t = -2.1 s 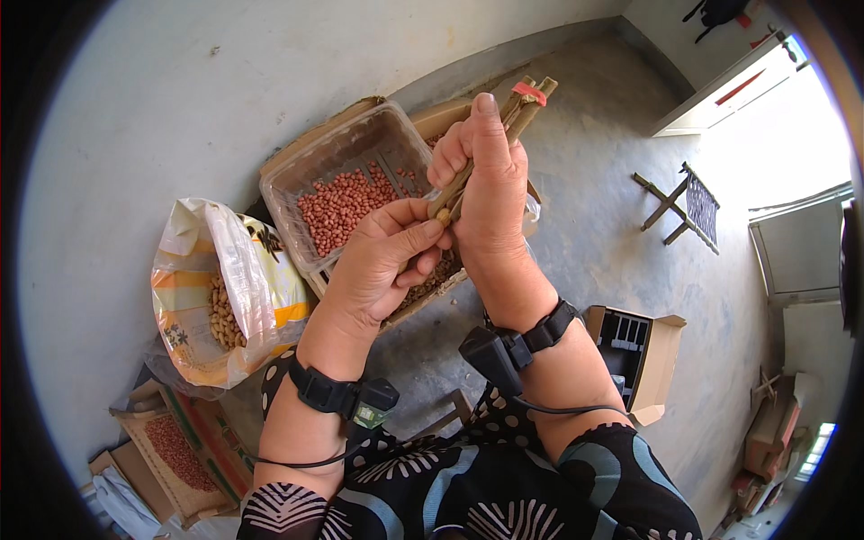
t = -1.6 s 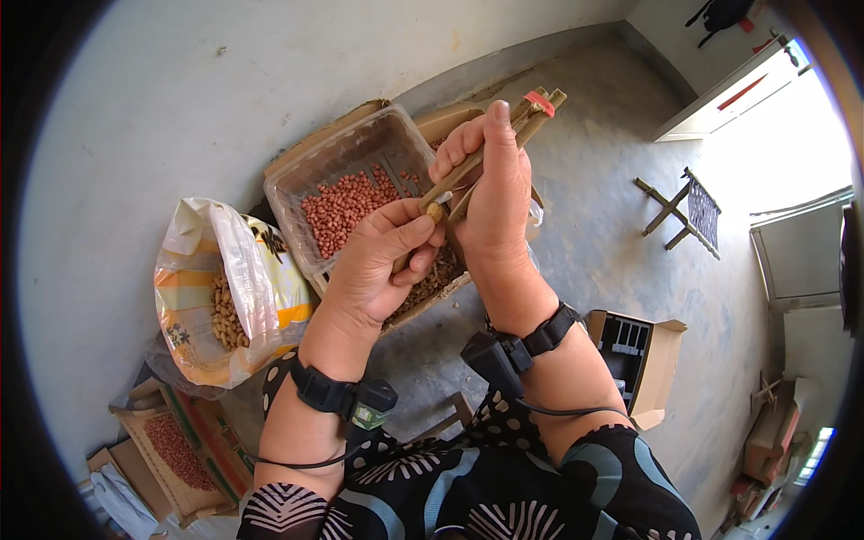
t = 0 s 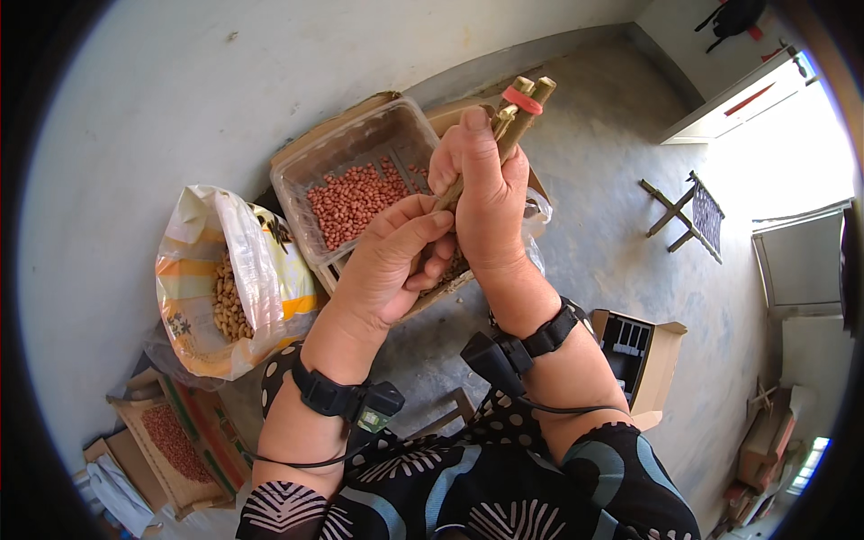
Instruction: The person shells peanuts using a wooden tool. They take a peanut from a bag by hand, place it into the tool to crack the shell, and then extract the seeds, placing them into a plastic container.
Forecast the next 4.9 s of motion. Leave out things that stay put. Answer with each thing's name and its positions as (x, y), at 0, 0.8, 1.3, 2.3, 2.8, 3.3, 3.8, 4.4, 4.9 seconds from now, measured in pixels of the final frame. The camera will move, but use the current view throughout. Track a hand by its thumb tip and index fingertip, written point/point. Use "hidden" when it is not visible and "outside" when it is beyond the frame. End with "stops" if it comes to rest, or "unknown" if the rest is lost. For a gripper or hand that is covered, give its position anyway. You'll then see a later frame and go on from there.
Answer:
wooden peanut cracker with red band: (491, 143) (498, 149) (497, 152) (506, 149) (519, 147) stops
peanut pod: hidden hidden hidden (347, 227) (367, 242) (382, 245) (398, 247) (383, 245) (383, 232)
left hand: (443, 213)/(442, 217) (448, 229)/(453, 210) (438, 235)/(449, 224) (354, 174)/(376, 179) (394, 204)/(410, 203) (377, 181)/(416, 203) (398, 230)/(430, 204) (401, 208)/(418, 193) (382, 188)/(412, 202)
right hand: (476, 107)/(462, 165) (502, 102)/(487, 156) (512, 101)/(494, 151) (529, 97)/(503, 149) (535, 101)/(508, 148) (495, 107)/(480, 154) (508, 101)/(489, 145) (535, 99)/(516, 138) (528, 101)/(505, 139)

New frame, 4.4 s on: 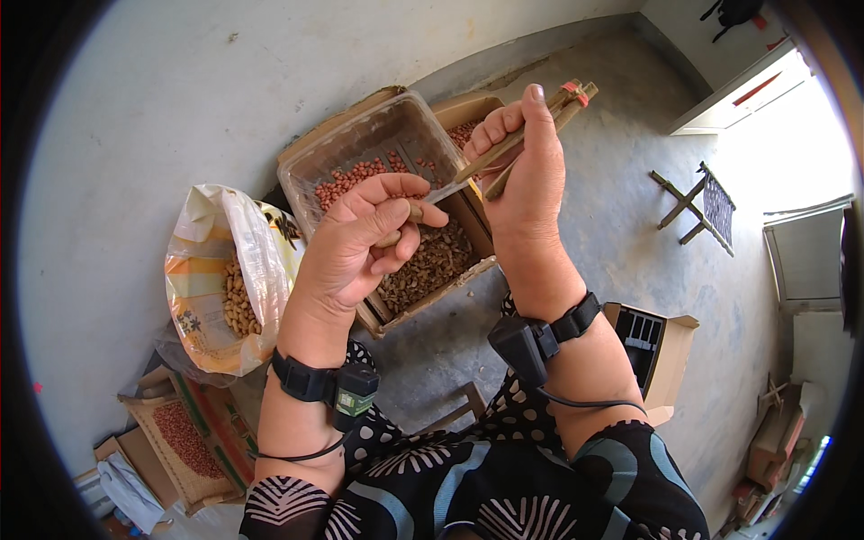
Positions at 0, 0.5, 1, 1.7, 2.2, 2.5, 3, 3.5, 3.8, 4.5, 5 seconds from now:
wooden peanut cracker with red band: (522, 138) (517, 138) (506, 135) (495, 136) (505, 134) (520, 135) (515, 137) (511, 136) (503, 139) (490, 135) (487, 133)
peanut pod: (387, 239) (387, 226) (407, 216) (429, 203) (449, 205) (458, 198) (464, 203) (457, 201) (454, 200) hidden hidden
left hand: (404, 201)/(421, 186) (385, 183)/(417, 196) (415, 218)/(422, 164) (437, 216)/(402, 126) (459, 221)/(431, 142) (449, 203)/(455, 202) (453, 207)/(461, 206) (450, 209)/(456, 209) (445, 208)/(454, 202) (434, 196)/(443, 217) (435, 200)/(448, 207)
right hand: (537, 88)/(519, 128) (530, 90)/(508, 129) (512, 91)/(488, 133) (488, 92)/(468, 137) (501, 87)/(487, 140) (520, 84)/(501, 142) (526, 87)/(505, 142) (518, 88)/(496, 138) (510, 91)/(486, 141) (470, 95)/(459, 154) (473, 91)/(464, 151)

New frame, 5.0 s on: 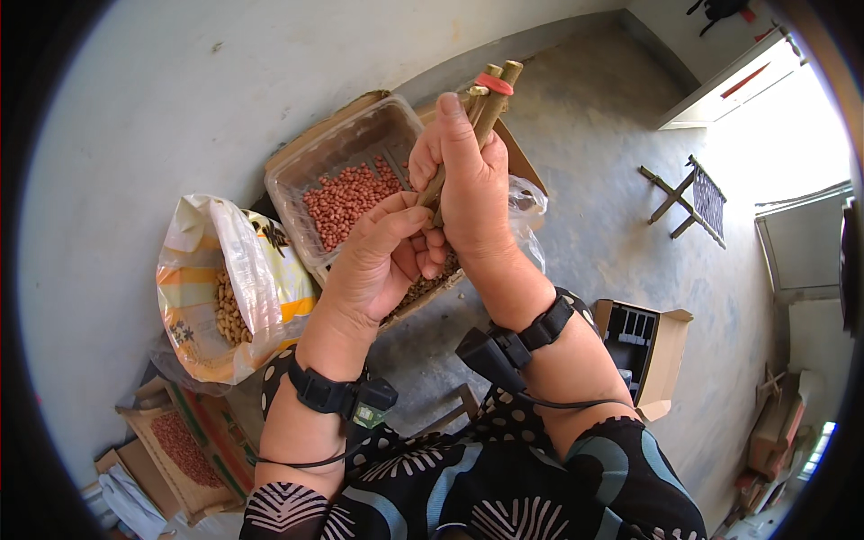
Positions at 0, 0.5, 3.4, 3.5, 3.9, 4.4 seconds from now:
wooden peanut cracker with red band: (467, 136) (471, 138) (509, 138) stops
peanut pod: hidden (431, 215) (416, 211) (412, 215) (432, 233) (426, 243)
left hand: (419, 204)/(432, 211) (420, 216)/(435, 216) (402, 203)/(432, 197) (398, 203)/(429, 200) (417, 227)/(436, 215) (432, 253)/(433, 236)
right hand: (452, 96)/(445, 155) (457, 96)/(450, 153) (527, 88)/(509, 131) stops

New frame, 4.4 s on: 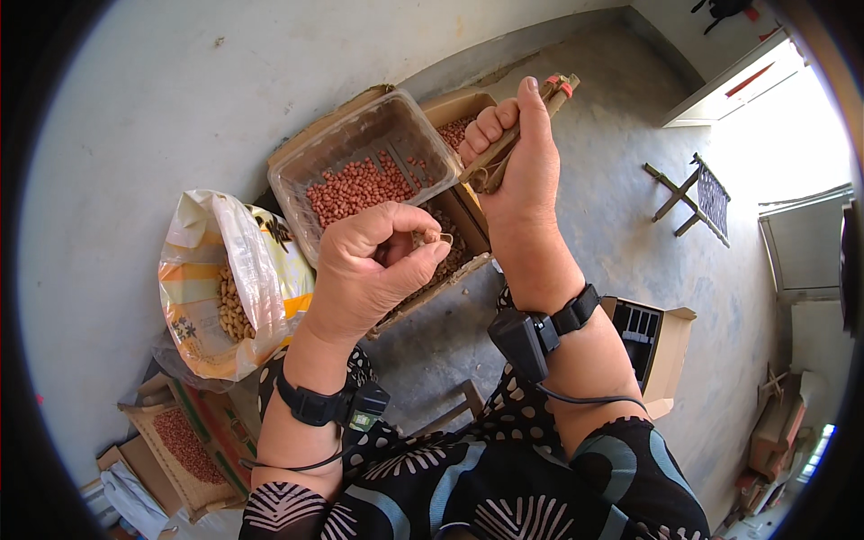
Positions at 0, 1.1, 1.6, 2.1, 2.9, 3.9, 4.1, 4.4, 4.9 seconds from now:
wooden peanut cracker with red band: (516, 134) (541, 133) (544, 133) (546, 134) (551, 134) stops
small peanut kernels: hidden hidden hidden (416, 210) (391, 218) (388, 209) (381, 205) (361, 198) (388, 194)
left hand: (437, 249)/(439, 231) (401, 192)/(413, 200) (376, 180)/(422, 182) (411, 211)/(430, 175) (359, 174)/(407, 176) (336, 165)/(394, 159) (341, 172)/(384, 160) (341, 177)/(359, 156) (391, 201)/(389, 151)
right hand: (535, 84)/(515, 126) (562, 85)/(539, 124) (564, 84)/(545, 122) (564, 86)/(546, 121) (572, 89)/(555, 124) (569, 88)/(555, 116) (563, 87)/(550, 116) (564, 89)/(552, 119) (571, 91)/(557, 119)

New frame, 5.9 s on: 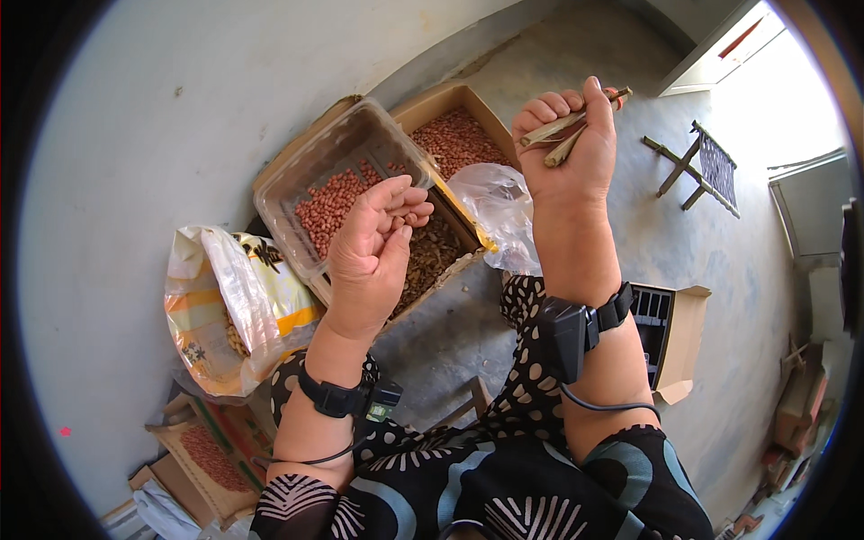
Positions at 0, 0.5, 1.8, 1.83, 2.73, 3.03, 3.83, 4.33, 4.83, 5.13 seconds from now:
wooden peanut cracker with red band: (571, 124) (625, 132) (662, 152) (661, 151) (610, 129) (534, 118) (549, 106) (564, 63) (614, 124) (528, 130)
small peanut kernels: (402, 220) (445, 212) hidden hidden hidden hidden hidden hidden hidden hidden
left hand: (410, 227)/(407, 180) (432, 192)/(452, 193) (510, 230)/(517, 235) (501, 219)/(511, 227) (226, 234)/(234, 223) (236, 333)/(237, 324) (271, 328)/(273, 331) (268, 334)/(271, 342) (242, 304)/(247, 294) (193, 248)/(197, 235)
right hand: (595, 81)/(577, 109) (652, 101)/(634, 120) (689, 130)/(674, 140) (691, 130)/(675, 140) (635, 97)/(620, 116) (553, 77)/(540, 103) (569, 69)/(556, 90) (587, 20)/(576, 46) (643, 91)/(629, 109) (553, 78)/(538, 114)

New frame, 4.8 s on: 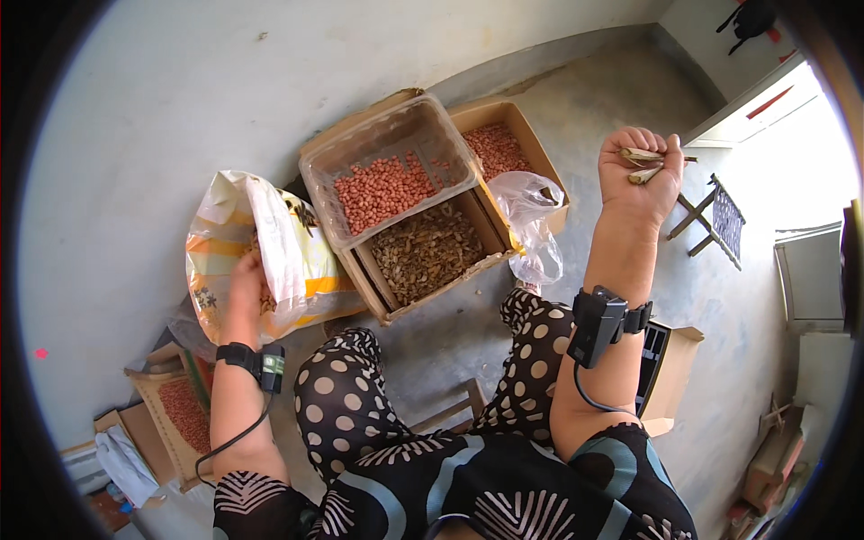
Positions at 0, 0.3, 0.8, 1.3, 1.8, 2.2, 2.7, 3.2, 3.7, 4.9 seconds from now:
wooden peanut cracker with red band: (652, 162) (588, 152) (506, 169) (468, 174) (491, 161) (511, 153) (495, 152) (490, 135) (454, 142) (469, 142)
handful of peanut pods: hidden (257, 204) (390, 194) (394, 195) (420, 204) (392, 181) (389, 179) (408, 194) stops
left hand: (267, 260)/(273, 252) (248, 185)/(254, 175) (363, 175)/(384, 162) (362, 175)/(384, 170) (397, 186)/(417, 184) (388, 180)/(393, 159) (400, 182)/(407, 155) (407, 192)/(417, 170) (411, 200)/(420, 173) (404, 193)/(415, 178)
right hand: (679, 139)/(667, 152) (615, 115)/(599, 141) (528, 123)/(513, 154) (486, 128)/(470, 162) (519, 114)/(497, 144) (533, 111)/(514, 139) (514, 109)/(499, 137) (485, 96)/(470, 135) (426, 125)/(433, 151) (451, 112)/(448, 147)

